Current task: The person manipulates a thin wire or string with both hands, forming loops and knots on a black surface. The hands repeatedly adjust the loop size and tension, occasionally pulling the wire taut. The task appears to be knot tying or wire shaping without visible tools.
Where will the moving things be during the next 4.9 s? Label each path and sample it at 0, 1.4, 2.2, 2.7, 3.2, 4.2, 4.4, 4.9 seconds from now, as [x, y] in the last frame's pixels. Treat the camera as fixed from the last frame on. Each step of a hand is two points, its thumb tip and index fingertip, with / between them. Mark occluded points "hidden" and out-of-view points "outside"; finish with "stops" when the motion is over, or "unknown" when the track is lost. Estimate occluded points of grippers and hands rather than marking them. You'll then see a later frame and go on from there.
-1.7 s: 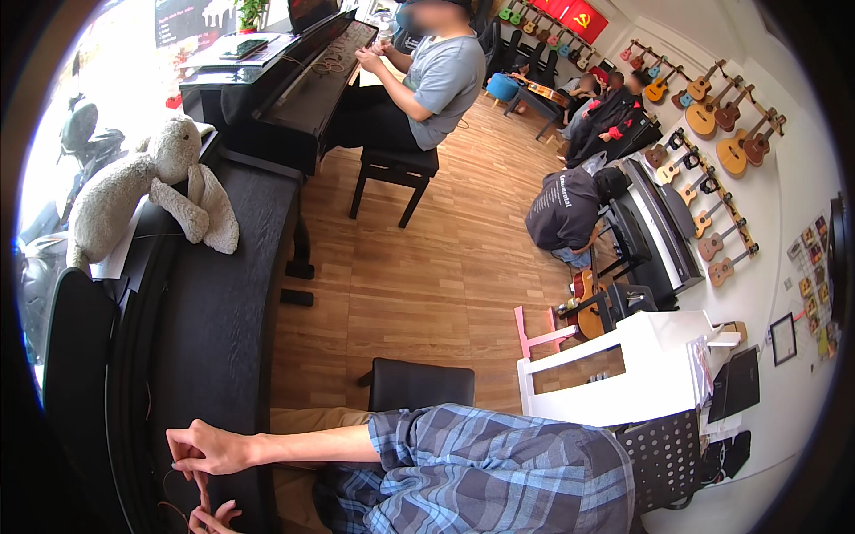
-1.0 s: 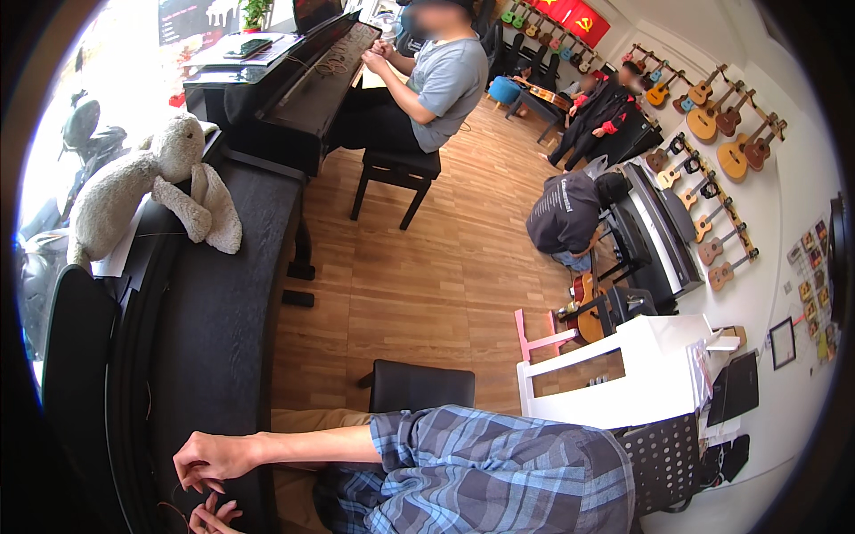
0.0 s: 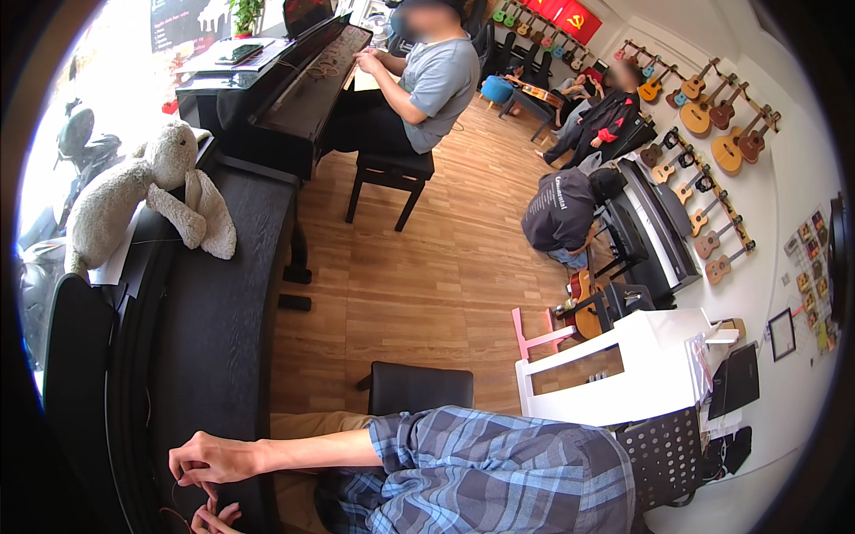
thin guitar string with green ball end: [174, 494] [171, 487] [200, 510] [205, 505] [193, 507] [179, 498] [181, 496] [195, 503]
left hand: [198, 510]/[203, 507] [196, 515]/[201, 510] [212, 516]/[216, 510] [212, 511]/[218, 506] [217, 519]/[222, 515] [197, 511]/[201, 504] [196, 513]/[201, 505] [201, 520]/[202, 509]
right hand: [186, 484]/[191, 480] [180, 470]/[184, 470] [193, 463]/[183, 454] [199, 458]/[192, 451] [204, 481]/[206, 477] [193, 481]/[200, 474] [189, 477]/[192, 471] [193, 471]/[190, 474]

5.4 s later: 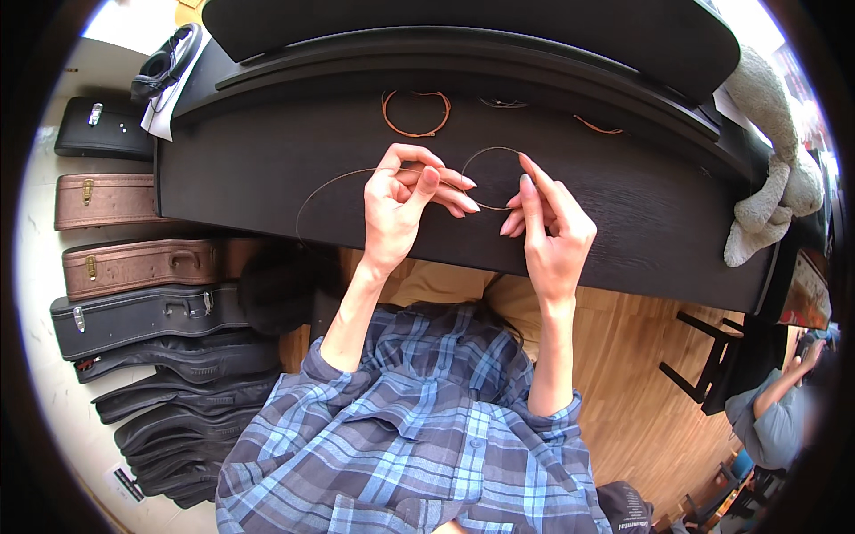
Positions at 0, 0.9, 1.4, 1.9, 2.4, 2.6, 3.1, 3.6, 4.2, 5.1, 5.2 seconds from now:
thin guitar string with green ball end: [465, 171] [472, 190] [465, 211] [459, 232] [453, 240] [452, 238] [447, 227] [442, 222] [444, 216] [468, 180] [460, 184]
left hand: [435, 170]/[438, 158] [458, 181]/[429, 151] [328, 191]/[339, 179] [289, 202]/[315, 185] [261, 267]/[297, 254] [258, 254]/[286, 251] [351, 204]/[343, 189] [431, 220]/[435, 223] [433, 221]/[429, 214] [446, 231]/[452, 201] [441, 231]/[450, 201]
right hand: [523, 185]/[523, 155] [538, 189]/[542, 165] [533, 191]/[539, 162] [519, 194]/[522, 174] [512, 201]/[509, 183] [511, 202]/[508, 184] [508, 194]/[506, 178] [506, 198]/[503, 180] [510, 201]/[512, 199] [492, 213]/[499, 194] [492, 210]/[502, 184]

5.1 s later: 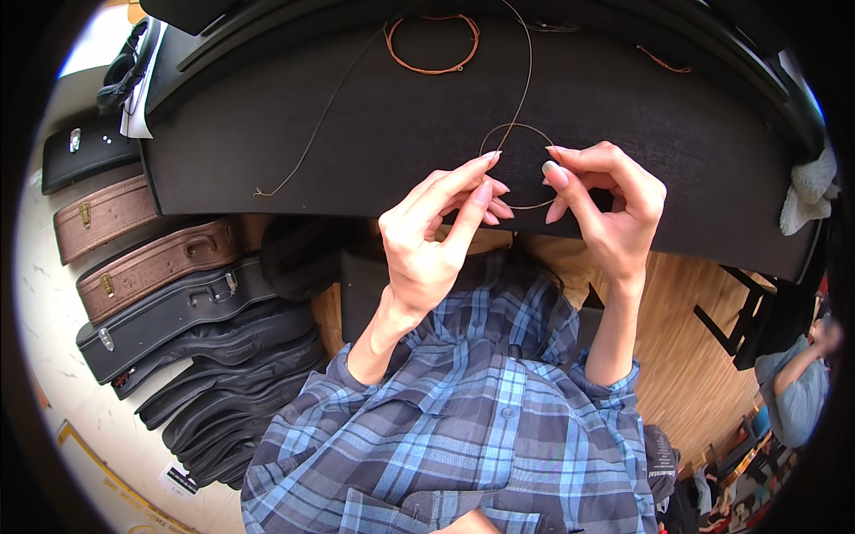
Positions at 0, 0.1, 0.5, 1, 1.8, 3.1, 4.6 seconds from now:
thin guitar string with green ball end: [512, 125] [502, 132] [519, 136] [560, 169] [589, 208] [549, 134] [545, 139]
left hand: [488, 191]/[493, 154] [482, 191]/[490, 154] [488, 188]/[502, 153] [492, 217]/[514, 192] [517, 217]/[529, 180] [527, 186]/[524, 149] [516, 144]/[505, 155]
right hand: [546, 168]/[554, 143] [546, 165]/[558, 131] [547, 162]/[534, 126] [565, 151]/[565, 120] [630, 207]/[651, 199] [577, 137]/[595, 146] [582, 177]/[588, 157]

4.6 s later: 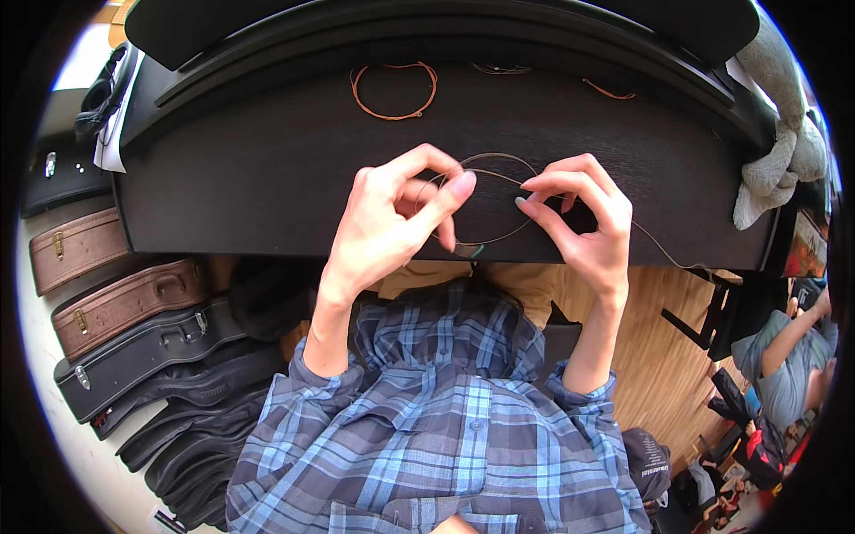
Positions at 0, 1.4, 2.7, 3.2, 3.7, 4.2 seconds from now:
thin guitar string with green ball end: [492, 171] [531, 239] [434, 262] [477, 297] [562, 234] [480, 265]
left hand: [465, 178]/[456, 189] [417, 211]/[417, 212] [294, 192]/[301, 192] [433, 248]/[401, 225] [529, 256]/[531, 252] [362, 287]/[355, 279]
right hand: [529, 202]/[532, 184] [616, 213]/[642, 199] [585, 158]/[602, 165] [569, 167]/[571, 166] [654, 175]/[644, 168] [728, 196]/[722, 197]

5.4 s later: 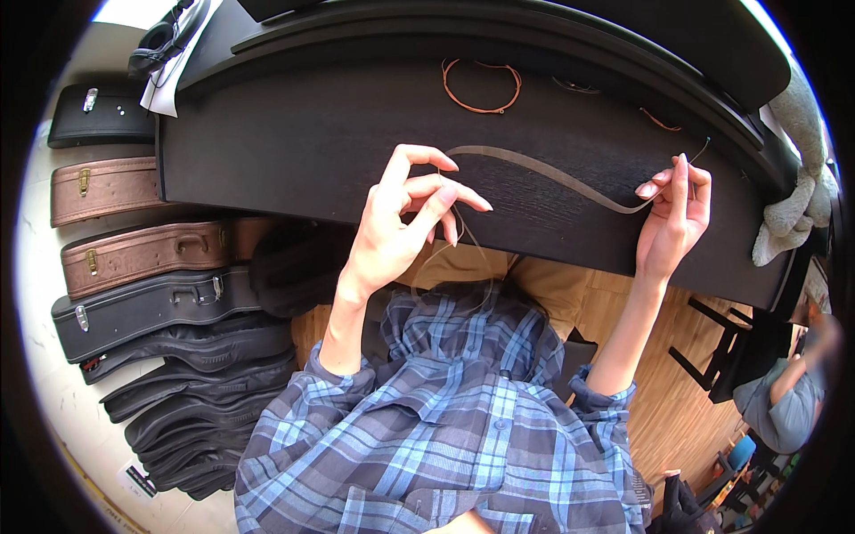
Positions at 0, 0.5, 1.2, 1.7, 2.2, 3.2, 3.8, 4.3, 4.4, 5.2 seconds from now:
thin guitar string with green ball end: [494, 154] [485, 143] [481, 144] [467, 168] [456, 164] [575, 292] [605, 224] [543, 259] [550, 248] [604, 182]
left hand: [451, 186]/[447, 171] [433, 172]/[442, 172] [444, 181]/[449, 203] [425, 169]/[436, 198] [356, 158]/[392, 202] [494, 231]/[492, 192] [611, 216]/[610, 173] [592, 190]/[590, 209] [588, 168]/[590, 184] [577, 192]/[578, 189]
right hand: [683, 168]/[677, 162] [681, 166]/[675, 160] [684, 167]/[677, 159] [685, 168]/[680, 159] [690, 169]/[684, 160] [674, 166]/[670, 165] [622, 178]/[641, 176] [632, 183]/[653, 184] [626, 188]/[646, 189] [729, 221]/[689, 144]

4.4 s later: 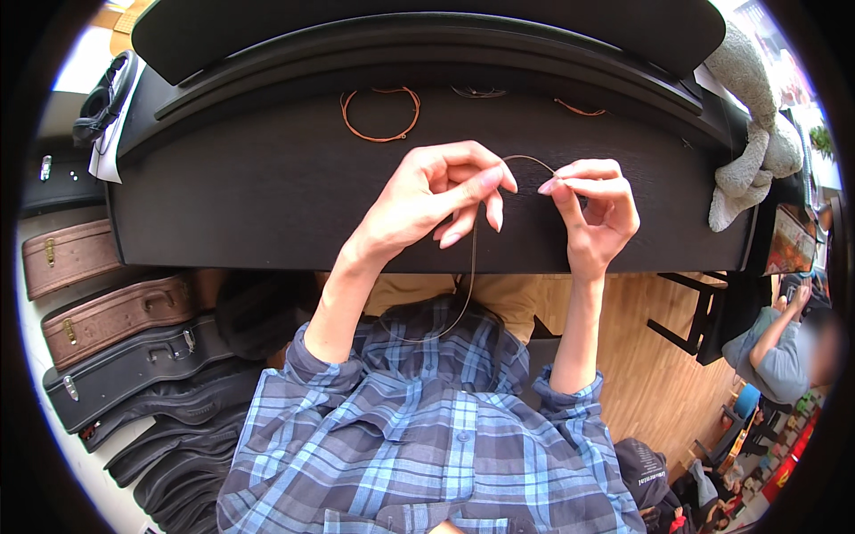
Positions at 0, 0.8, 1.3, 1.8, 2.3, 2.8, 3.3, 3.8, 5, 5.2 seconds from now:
thin guitar string with green ball end: [474, 260] [522, 183] [465, 239] [488, 236] [481, 238] [516, 226] [536, 209] [533, 175] [505, 182] [488, 197]
left hand: [498, 174]/[507, 189] [495, 199]/[496, 195] [475, 159]/[477, 159] [494, 155]/[506, 158] [495, 158]/[501, 156] [505, 167]/[497, 135] [517, 203]/[518, 181] [509, 204]/[505, 189] [494, 161]/[496, 158] [484, 153]/[494, 154]
right hand: [547, 184]/[567, 182] [667, 196]/[613, 124] [537, 183]/[534, 167] [507, 205]/[535, 159] [495, 227]/[509, 218] [501, 197]/[512, 191] [526, 187]/[548, 153] [530, 186]/[548, 150] [524, 185]/[540, 162] [537, 176]/[527, 173]

